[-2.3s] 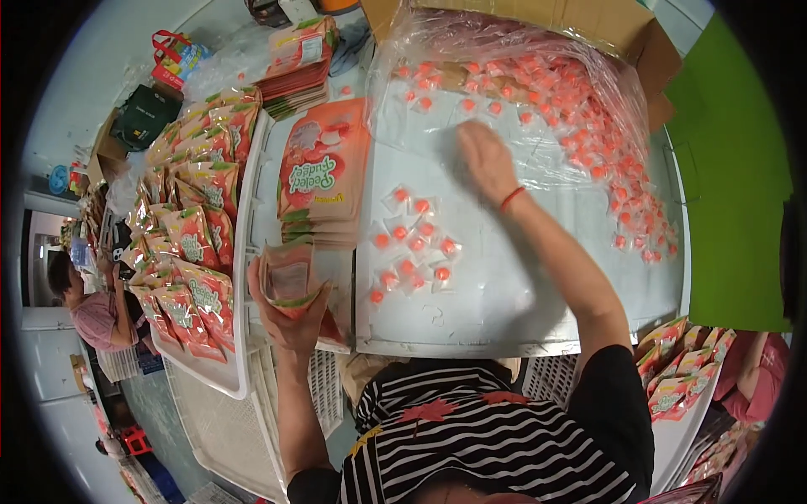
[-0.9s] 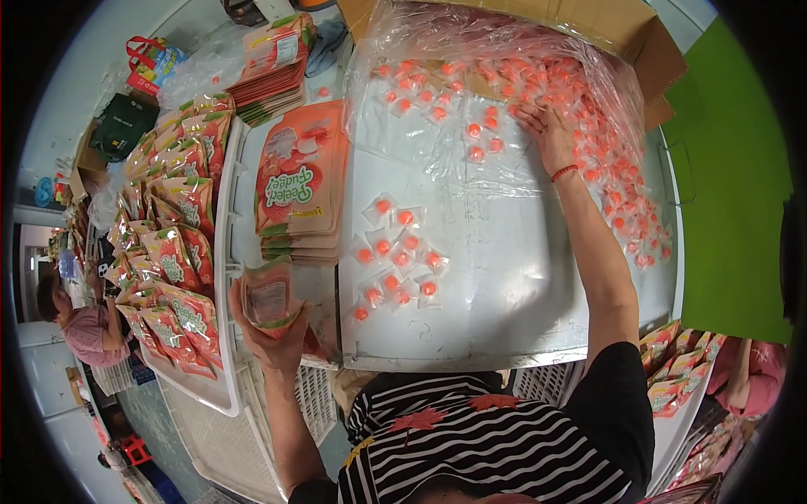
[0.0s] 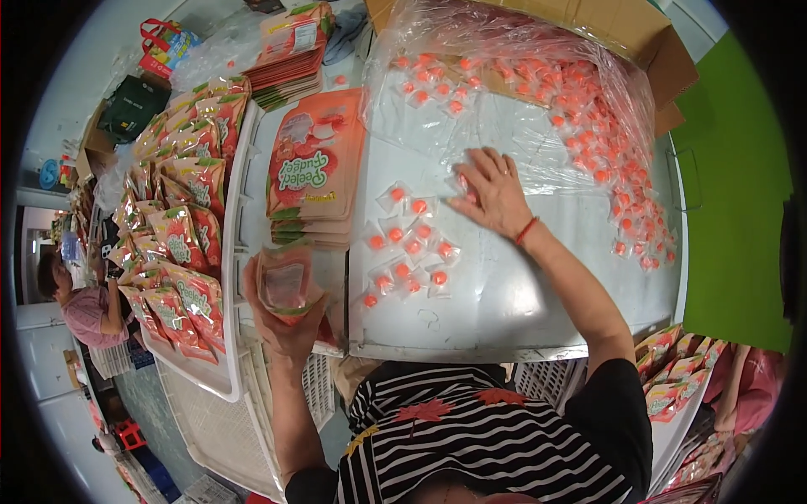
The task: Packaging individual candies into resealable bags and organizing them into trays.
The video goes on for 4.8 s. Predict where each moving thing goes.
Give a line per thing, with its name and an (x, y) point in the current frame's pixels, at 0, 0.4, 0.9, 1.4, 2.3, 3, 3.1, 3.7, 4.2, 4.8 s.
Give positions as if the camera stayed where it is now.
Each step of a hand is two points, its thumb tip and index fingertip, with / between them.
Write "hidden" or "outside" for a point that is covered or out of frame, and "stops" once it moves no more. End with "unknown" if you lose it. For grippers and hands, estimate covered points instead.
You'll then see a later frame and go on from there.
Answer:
pink Peeled Fudge pouch: (289, 287) (362, 260) (363, 259) (308, 253) (318, 258) (362, 239) (365, 239) (372, 244) (294, 268) (327, 264)
small handful of wrapped candies: (469, 184) (477, 195) (390, 211) hidden hidden hidden hidden hidden hidden hidden
large handful of wrapped candies: (406, 246) (406, 246) (406, 246) (406, 246) (406, 219) (381, 211) (385, 219) (381, 227) hidden hidden
few wrapped candies: hidden hidden hidden hidden (427, 281) (427, 281) (427, 281) (427, 281) (443, 268) (444, 239)
left hand: (321, 296)/(250, 260) (380, 274)/(322, 220) (399, 265)/(342, 208) (353, 261)/(261, 218) (357, 263)/(270, 224) (390, 247)/(322, 197) (394, 247)/(330, 195) (408, 254)/(347, 198) (352, 278)/(245, 246) (379, 279)/(278, 233)
right hand: (456, 198)/(461, 167) (464, 192)/(471, 193) (387, 200)/(384, 198) (395, 253)/(397, 205) (386, 216)/(393, 208) (408, 155)/(376, 151) (407, 158)/(378, 154) (378, 161)/(358, 161) (461, 226)/(465, 200) (426, 238)/(434, 232)

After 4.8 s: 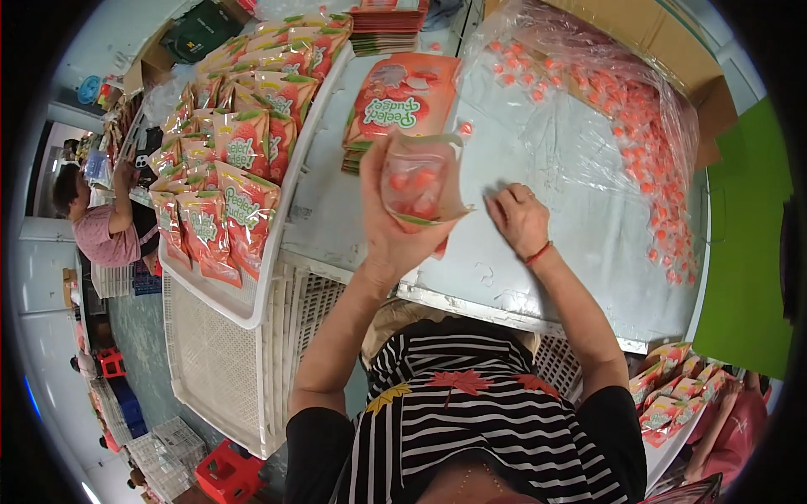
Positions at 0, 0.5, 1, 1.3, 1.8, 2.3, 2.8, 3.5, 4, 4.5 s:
pink Peeled Fudge pouch: (420, 184) (472, 172) (458, 169) (464, 218) (464, 226) (483, 239) (477, 255) (485, 248) (484, 256) (474, 250)
few wrapped candies: (504, 207) (493, 143) hidden hidden hidden hidden hidden hidden hidden hidden
left hand: (461, 213)/(385, 140) (494, 204)/(435, 128) (489, 199)/(412, 128) (442, 206)/(413, 138) (456, 205)/(460, 193) (464, 224)/(470, 218) (478, 252)/(485, 239) (453, 226)/(459, 216) (464, 230)/(470, 222) (458, 229)/(461, 217)
right hand: (491, 200)/(498, 197) (516, 106)/(486, 114) (468, 205)/(471, 186) (502, 216)/(496, 203) (498, 247)/(492, 218) (516, 272)/(511, 244) (502, 289)/(512, 276) (522, 246)/(538, 230) (510, 254)/(523, 240) (505, 253)/(518, 239)

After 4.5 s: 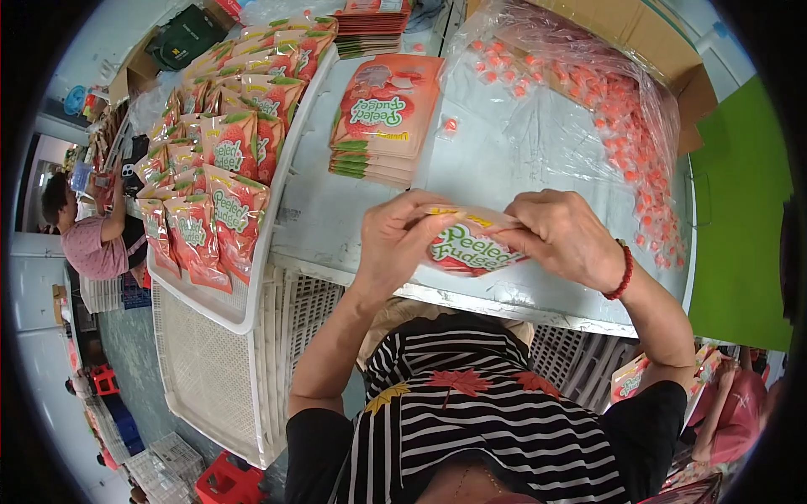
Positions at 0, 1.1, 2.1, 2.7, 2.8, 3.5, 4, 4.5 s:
pink Peeled Fudge pouch: (469, 239) (259, 248) (167, 230) hidden hidden hidden hidden hidden
left hand: (452, 219)/(455, 208) (426, 234)/(335, 172) (187, 243)/(160, 255) (451, 213)/(453, 183) (484, 206)/(486, 174) (525, 159)/(524, 123) (537, 161)/(534, 125) (520, 143)/(514, 115)
right hand: (499, 241)/(511, 227) (452, 201)/(445, 184) (438, 218)/(434, 208) (514, 132)/(523, 127) (579, 128)/(591, 116) (621, 87)/(621, 87) (630, 120)/(626, 114) (588, 109)/(606, 84)

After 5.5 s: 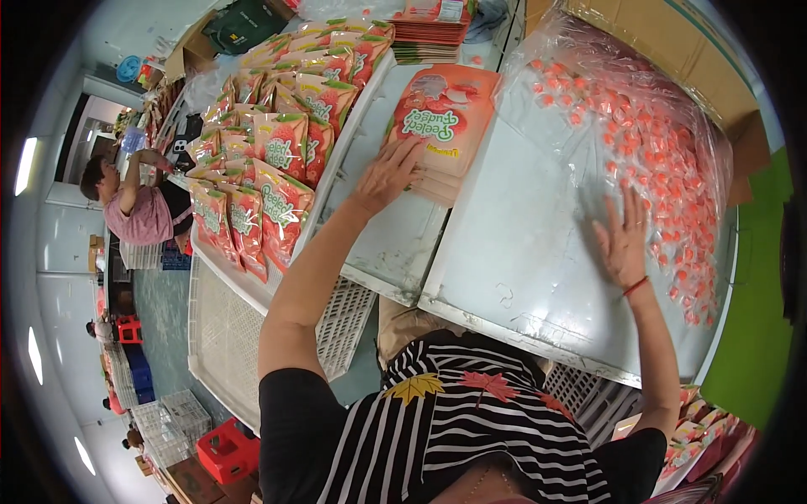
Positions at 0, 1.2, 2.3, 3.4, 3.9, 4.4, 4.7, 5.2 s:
pink Peeled Fudge pouch: (439, 120) (495, 164) (534, 197) (520, 270) (490, 235) (450, 251) (441, 238) hidden
large handful of wrapped candies: hidden hidden hidden hidden hidden (590, 168) (580, 220) (574, 223)
left hand: (413, 174)/(421, 145) (513, 227)/(496, 220) (547, 259)/(570, 234) (524, 335)/(576, 258) (509, 266)/(512, 204) (470, 281)/(444, 218) (460, 262)/(426, 199) unknown
right hand: (602, 220)/(610, 190) (521, 220)/(519, 213) (573, 244)/(559, 239) (530, 305)/(514, 287) (583, 213)/(578, 197) (573, 181)/(582, 164) (651, 215)/(637, 202) (571, 220)/(581, 190)

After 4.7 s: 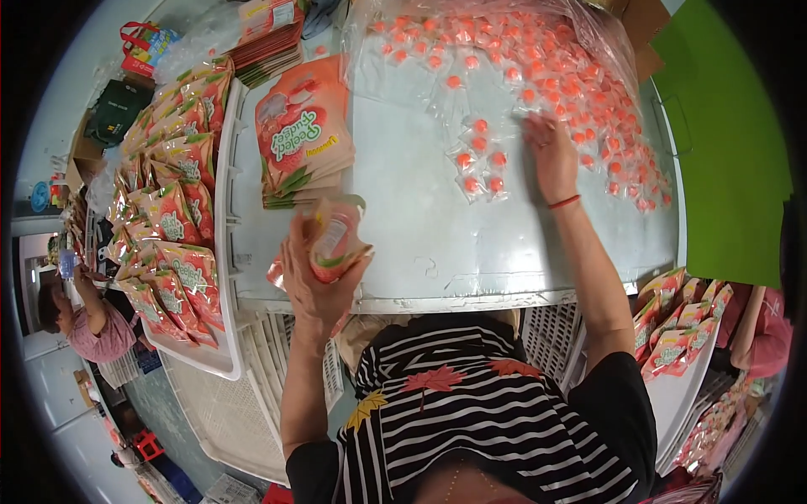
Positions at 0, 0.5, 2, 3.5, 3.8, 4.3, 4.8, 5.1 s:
pink Peeled Fudge pouch: (324, 246) hidden (302, 257) stops
large handful of wrapped candies: (479, 161) (473, 166) (399, 211) (399, 211) (399, 211) (397, 212) (408, 209) (408, 209)
small cluster of wrapped candies: hidden hidden (508, 139) (498, 130) (491, 132) (421, 191) hidden hidden
small cluster of wrapped candies: hidden hidden hidden hidden hidden hidden (490, 93) (485, 112)
right hand: (553, 124)/(534, 118) (465, 165)/(464, 132) (582, 115)/(564, 113) (497, 142)/(509, 109) (474, 148)/(481, 113) (412, 190)/(410, 166) (473, 102)/(477, 84) (529, 82)/(523, 74)

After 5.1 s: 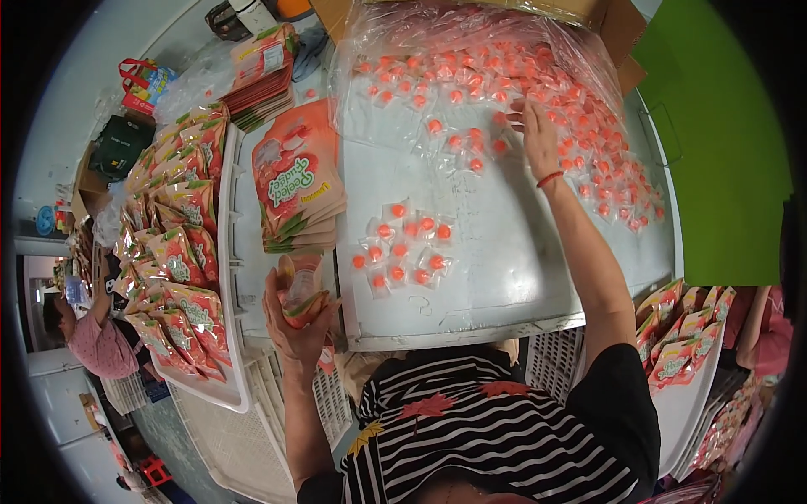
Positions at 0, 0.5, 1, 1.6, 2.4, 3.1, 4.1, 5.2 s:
pink Peeled Fudge pouch: (303, 294) (301, 297) (304, 296) (305, 293) (310, 285) (296, 293) (331, 267) (349, 266)
large handful of wrapped candies: (401, 248) (401, 248) (400, 248) (399, 245) (406, 253) (390, 261) (391, 209) (389, 228)
small cluster of wrapped candies: (474, 145) (474, 145) (439, 210) hidden hidden hidden hidden hidden
left hand: (334, 307)/(271, 273) (332, 308)/(270, 275) (334, 310)/(271, 278) (342, 311)/(265, 273) (343, 305)/(274, 264) (332, 305)/(259, 274) (396, 264)/(340, 223) (407, 259)/(355, 223)
right hand: (513, 111)/(508, 103) (515, 110)/(506, 104) (433, 206)/(429, 184) (423, 238)/(412, 194) (450, 134)/(458, 107) (424, 279)/(409, 229) (402, 165)/(399, 183) (393, 229)/(391, 212)

